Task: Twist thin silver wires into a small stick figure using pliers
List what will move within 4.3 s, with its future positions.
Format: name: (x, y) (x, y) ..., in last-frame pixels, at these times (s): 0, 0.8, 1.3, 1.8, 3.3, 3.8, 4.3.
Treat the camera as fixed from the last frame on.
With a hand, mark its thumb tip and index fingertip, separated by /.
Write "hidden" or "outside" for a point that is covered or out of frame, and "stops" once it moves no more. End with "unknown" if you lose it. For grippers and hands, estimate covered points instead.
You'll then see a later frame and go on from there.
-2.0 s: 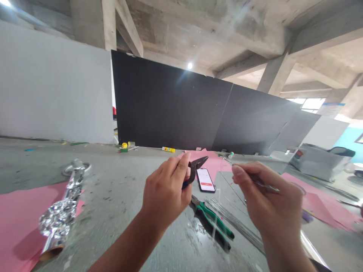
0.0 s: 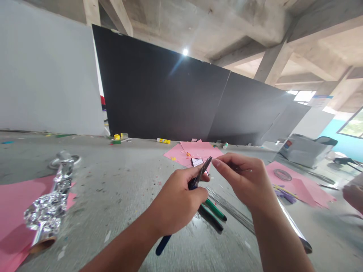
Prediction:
blue-handled pliers: (194, 184) (193, 184) (194, 185) (196, 184) (191, 181) (199, 181) (201, 184)
silver wire stick figure: (214, 159) (216, 160) (216, 160) (216, 160) (213, 159) (219, 164) (219, 166)
left hand: (207, 189)/(212, 184) (203, 194)/(207, 189) (207, 196)/(210, 188) (207, 197)/(210, 192) (193, 186)/(199, 189) (195, 187)/(206, 155) (196, 187)/(210, 157)
right hand: (215, 161)/(212, 169) (217, 161)/(218, 172) (216, 160)/(216, 170) (216, 161)/(211, 168) (214, 161)/(210, 161) (217, 164)/(213, 170) (221, 167)/(217, 172)

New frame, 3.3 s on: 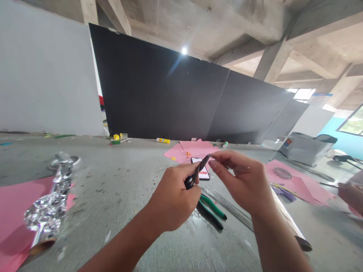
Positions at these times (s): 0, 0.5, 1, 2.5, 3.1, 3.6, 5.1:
blue-handled pliers: (191, 181) (198, 181) (201, 184) (194, 180) (194, 177) (196, 179) (191, 182)
silver wire stick figure: (212, 158) (218, 163) (218, 166) (217, 167) (213, 160) (215, 164) (216, 172)
left hand: (193, 186)/(198, 188) (194, 187)/(205, 155) (195, 187)/(209, 156) (187, 183)/(208, 160) (186, 184)/(206, 163) (188, 185)/(204, 155) (185, 183)/(206, 159)
right hand: (213, 161)/(209, 160) (216, 163)/(213, 170) (220, 166)/(216, 171) (218, 166)/(221, 182) (211, 163)/(205, 163) (214, 165)/(210, 176) (218, 171)/(219, 190)

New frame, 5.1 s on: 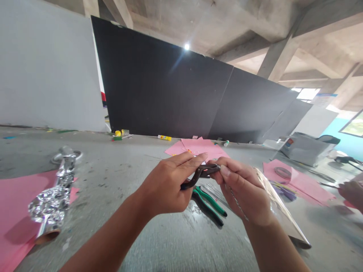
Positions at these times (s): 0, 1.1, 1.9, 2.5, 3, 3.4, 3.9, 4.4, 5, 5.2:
silver wire stick figure: (220, 168) (216, 169) (217, 157) (215, 157) (215, 158) (215, 159) (215, 159) (217, 161) (212, 153) (211, 154)
left hand: (188, 179)/(209, 156) (184, 179)/(209, 162) (190, 180)/(210, 154) (191, 178)/(209, 153) (191, 178)/(210, 154) (187, 179)/(207, 159) (187, 179)/(207, 151) (188, 179)/(206, 151) (193, 181)/(210, 169) (194, 183)/(206, 176)
right hand: (222, 168)/(223, 186) (219, 169)/(219, 191) (218, 161)/(213, 163) (216, 160)/(211, 167) (216, 161)/(211, 167) (216, 162)/(214, 174) (217, 160)/(213, 171) (218, 159)/(223, 178) (217, 157)/(213, 159) (217, 158)/(212, 160)

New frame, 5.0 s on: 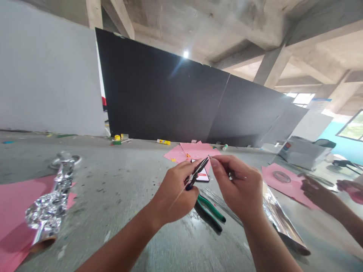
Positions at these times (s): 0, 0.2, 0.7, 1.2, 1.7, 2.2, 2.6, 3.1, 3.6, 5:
blue-handled pliers: (192, 181) (192, 182) (191, 181) (187, 180) (189, 180) (168, 183) (154, 171) (194, 184) (195, 181) (190, 182)
silver wire stick figure: (209, 158) (208, 159) (208, 160) (205, 161) (206, 160) (209, 170) (207, 168) (215, 158) (210, 160) (204, 158)
left hand: (190, 186)/(207, 174) (192, 187)/(204, 181) (189, 184)/(203, 179) (188, 183)/(199, 181) (188, 184)/(206, 165) (181, 164)/(181, 161) (156, 154)/(150, 152) (193, 192)/(203, 185) (192, 187)/(204, 174) (192, 187)/(200, 184)
right hand: (214, 162)/(210, 163) (213, 163)/(209, 165) (212, 166)/(209, 169) (209, 167)/(205, 170) (210, 162)/(206, 171) (204, 162)/(203, 171) (205, 161)/(201, 167) (216, 157)/(211, 159) (211, 161)/(208, 167) (210, 167)/(204, 163)

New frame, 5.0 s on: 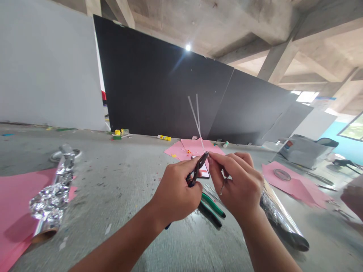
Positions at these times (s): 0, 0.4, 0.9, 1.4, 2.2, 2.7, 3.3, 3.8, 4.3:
blue-handled pliers: (193, 178) (192, 176) (193, 177) (175, 186) (104, 249) stops
silver wire stick figure: (207, 154) (208, 155) (211, 157) (206, 168) (185, 223) (171, 240) (168, 244) (166, 247) (170, 247)
left hand: (194, 183)/(202, 180) (192, 180)/(202, 175) (191, 181)/(202, 177) (181, 185)/(191, 176) (152, 235)/(157, 213) (175, 261)/(177, 263) (171, 257)/(170, 266) (168, 256)/outside (173, 260)/outside
right hand: (212, 163)/(207, 158) (211, 161)/(207, 157) (213, 162)/(211, 163) (212, 178)/(216, 146) (180, 225)/(177, 211) (174, 242)/(176, 217) (175, 244)/(180, 227) (175, 249)/(178, 237) (177, 246)/(181, 224)

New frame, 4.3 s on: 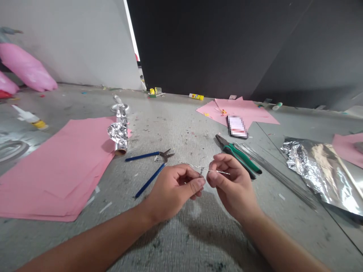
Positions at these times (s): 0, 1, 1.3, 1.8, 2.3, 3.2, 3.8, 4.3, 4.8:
silver wire stick figure: (204, 172) (205, 169) (200, 169) (192, 173) (190, 170) (221, 129) (200, 100) (196, 96) (185, 83)
left hand: (205, 180)/(202, 187) (208, 180)/(206, 182) (202, 173)/(203, 178) (195, 164)/(195, 166) (192, 159)/(191, 161) (226, 121)/(227, 122) (204, 96)/(204, 98) (202, 83)/(200, 86) (191, 72)/(189, 76)
right hand: (211, 172)/(214, 159) (211, 162)/(204, 164) (204, 165)/(200, 169) (191, 181)/(188, 173) (187, 182)/(190, 192) (214, 155)/(208, 157) (197, 174)/(209, 143) (204, 144)/(195, 132) (184, 116)/(186, 126)

